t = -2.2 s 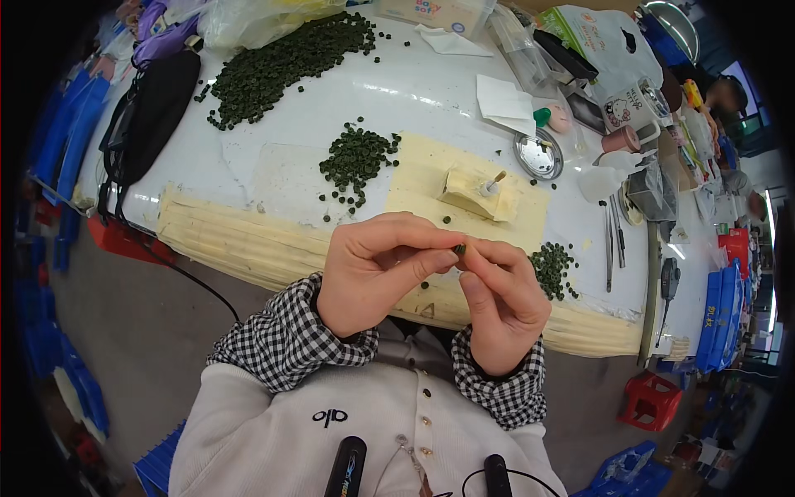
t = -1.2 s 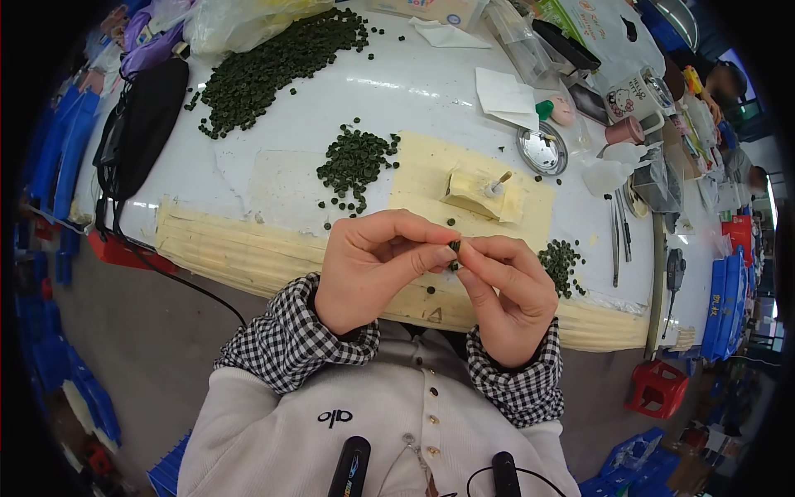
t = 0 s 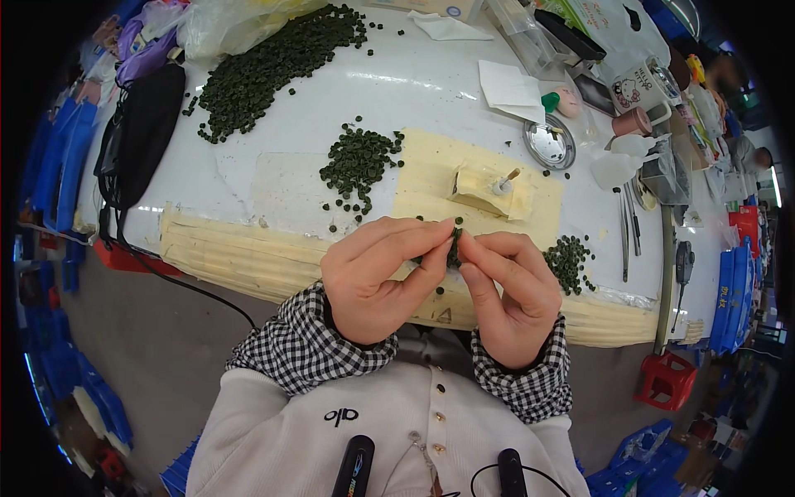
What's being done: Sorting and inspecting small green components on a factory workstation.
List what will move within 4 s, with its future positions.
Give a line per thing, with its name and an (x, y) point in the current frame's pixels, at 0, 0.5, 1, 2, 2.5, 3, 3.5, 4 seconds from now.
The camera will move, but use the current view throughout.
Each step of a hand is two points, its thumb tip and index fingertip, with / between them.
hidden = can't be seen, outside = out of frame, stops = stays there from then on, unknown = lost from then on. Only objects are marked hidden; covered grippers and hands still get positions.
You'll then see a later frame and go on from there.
small dark green component: (455, 239) (450, 240) (451, 240) (460, 243) (460, 245) (462, 241) (461, 247) (464, 253)
left hand: (438, 245)/(446, 221) (433, 250)/(439, 232) (434, 250)/(436, 234) (442, 258)/(447, 236) (440, 259)/(449, 238) (444, 257)/(450, 234) (445, 259)/(452, 236) (445, 262)/(454, 242)

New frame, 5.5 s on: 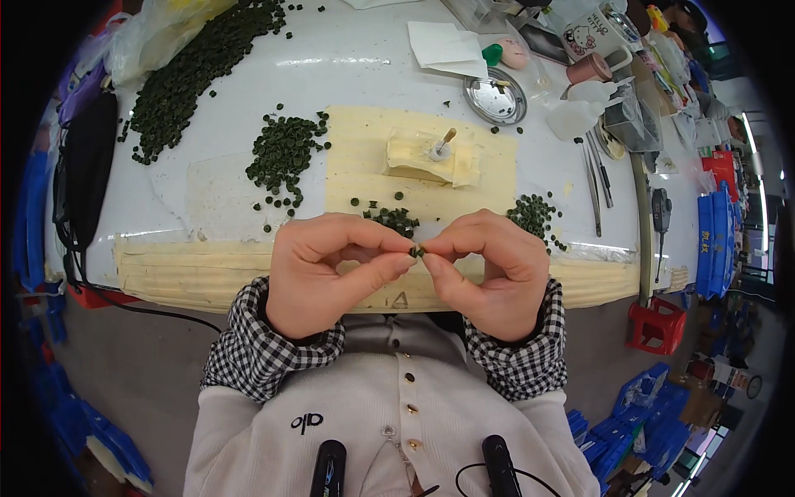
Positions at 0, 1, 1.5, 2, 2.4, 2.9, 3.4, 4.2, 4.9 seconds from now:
small dark green component: (416, 252) (405, 234) (409, 236) (409, 237) (408, 235) (407, 239) (407, 239) (393, 222) (406, 236)
tiny dark green disc: hidden hidden hidden hidden hidden hidden hidden (470, 220) (465, 246)
left hand: (401, 262)/(406, 246) (388, 248)/(394, 226) (384, 242)/(399, 224) (387, 242)/(399, 226) (386, 243)/(396, 225) (387, 246)/(398, 231) (388, 248)/(397, 231) (379, 237)/(381, 214) (390, 250)/(392, 230)
right hand: (433, 259)/(433, 243) (421, 243)/(420, 223) stops

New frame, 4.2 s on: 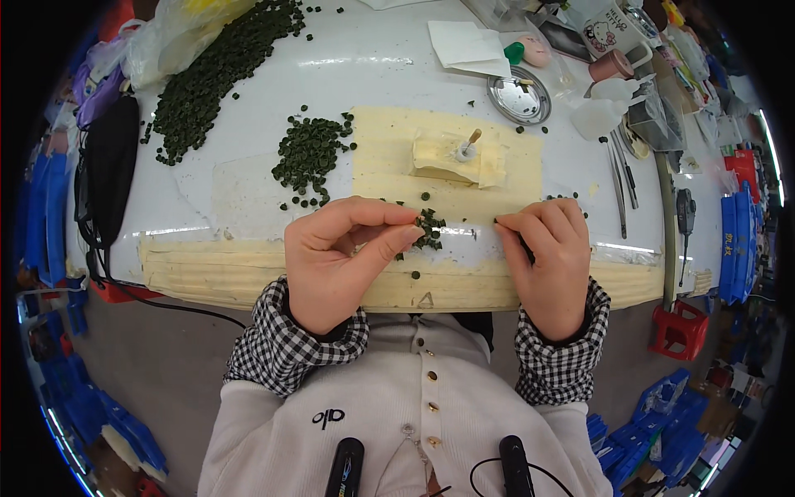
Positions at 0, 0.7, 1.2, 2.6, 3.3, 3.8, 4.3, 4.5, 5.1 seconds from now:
small dark green component: (419, 222) (432, 237) (436, 242) (435, 240) (442, 270) (441, 273) (432, 238) stops
tiny dark green disc: (496, 221) (490, 248) (463, 240) (439, 238) (444, 268) (443, 272) (436, 238) stops
left hand: (405, 238)/(407, 214) (416, 251)/(418, 231) (419, 258)/(425, 237) (414, 251)/(423, 232) (422, 281)/(422, 268) (423, 276)/(423, 267) (410, 248)/(420, 231) stops
right hand: (511, 230)/(516, 222) (496, 251)/(482, 231) (461, 258)/(459, 227) (446, 267)/(438, 240) (458, 288)/(447, 266) (460, 291)/(447, 267) (450, 271)/(438, 238) stops

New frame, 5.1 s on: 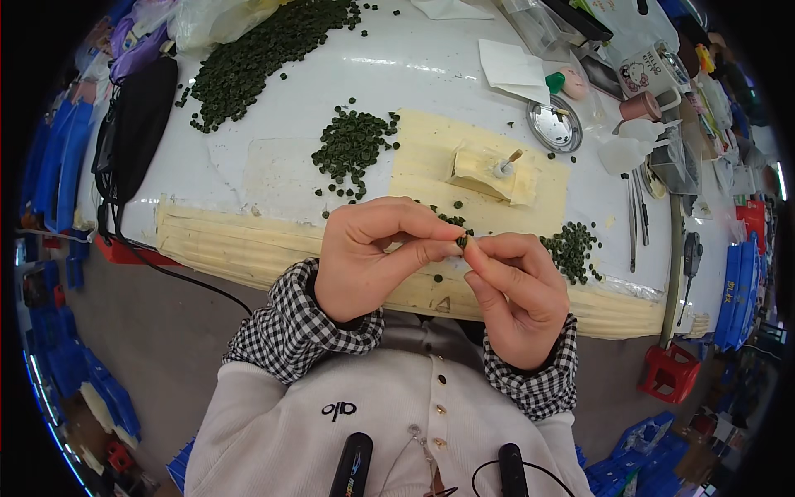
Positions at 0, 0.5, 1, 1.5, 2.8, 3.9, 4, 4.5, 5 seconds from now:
small dark green component: (462, 241) (454, 223) (452, 222) (456, 225) (446, 217) (454, 227) (455, 226) (454, 228) hidden
thin wooden-handled applicator: (514, 157) (514, 157) (512, 155) (503, 209) (507, 156) stops
left hand: (439, 248)/(453, 235) (435, 236)/(444, 219) (435, 237)/(445, 214) (439, 238)/(453, 217) (431, 234)/(437, 211) (436, 239)/(448, 219) (436, 239)/(448, 219) (435, 239)/(444, 220) (385, 236)/(391, 223)
right hand: (472, 275)/(464, 244) (498, 246)/(509, 195) (522, 168)/(526, 157) (512, 204)/(505, 194) (506, 232)/(500, 192) (472, 263)/(460, 226) (472, 263)/(460, 226) (482, 260)/(473, 222) (511, 252)/(507, 222)

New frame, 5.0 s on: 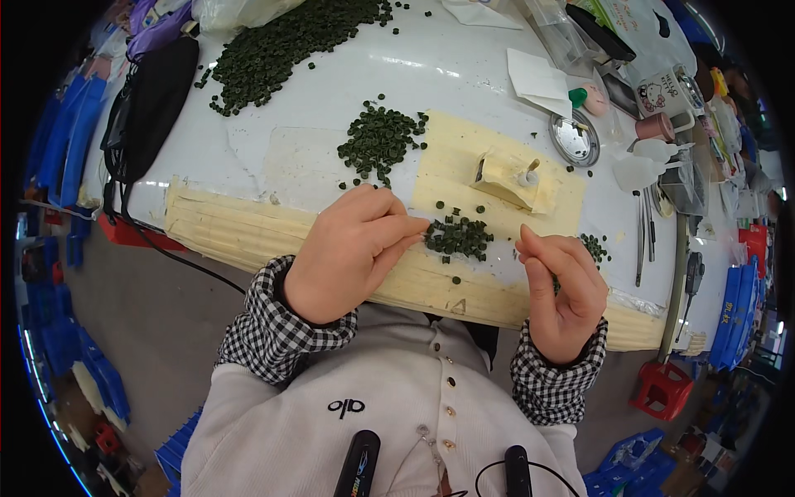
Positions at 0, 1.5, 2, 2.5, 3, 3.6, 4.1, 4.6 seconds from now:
small dark green component: hidden hidden (459, 231) (481, 254) (480, 259) (478, 257) (481, 266) (478, 268)
left hand: (406, 235)/(414, 223) (429, 245)/(441, 225) (446, 230)/(465, 219) (466, 262)/(479, 238) (463, 272)/(478, 248) (459, 269)/(462, 225) (457, 275)/(465, 230) (455, 272)/(469, 235)
right hand: (529, 259)/(528, 230) (525, 269)/(535, 253) (523, 266)/(533, 259) (511, 275)/(510, 254) (501, 276)/(503, 248) (545, 266)/(552, 252) (498, 278)/(509, 260) (501, 285)/(510, 259)

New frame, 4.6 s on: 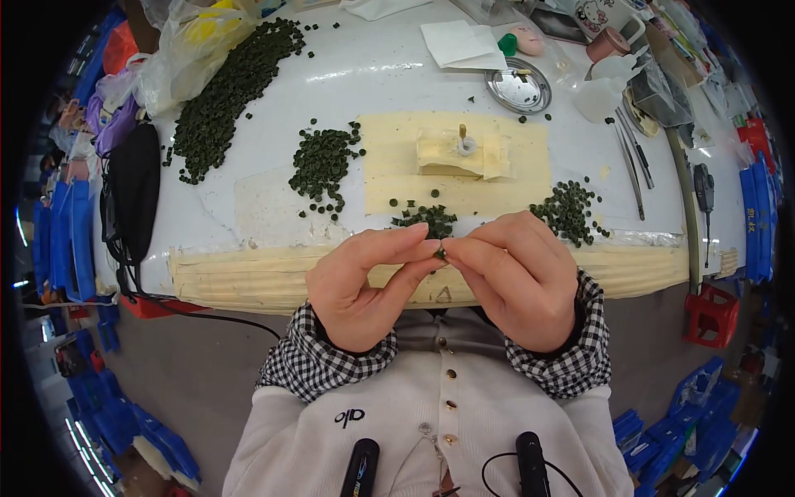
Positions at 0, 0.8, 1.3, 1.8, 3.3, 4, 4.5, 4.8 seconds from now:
small dark green component: hidden hidden hidden hidden (414, 238) (436, 245) (445, 249) (453, 254)
tiny dark green disc: hidden hidden hidden hidden (518, 222) (479, 246) (476, 247) (463, 252)
left hand: (423, 263)/(416, 225) (423, 262)/(418, 221) (421, 261)/(414, 219) (422, 260)/(417, 220) (407, 252)/(407, 229) (424, 256)/(432, 232) (432, 260)/(437, 240) (437, 273)/(441, 244)
right hand: (473, 263)/(464, 236) (472, 262)/(461, 237) (469, 261)/(461, 239) (466, 258)/(463, 242) (531, 230)/(538, 221) (487, 252)/(469, 230) (482, 261)/(472, 229) (462, 265)/(459, 242)

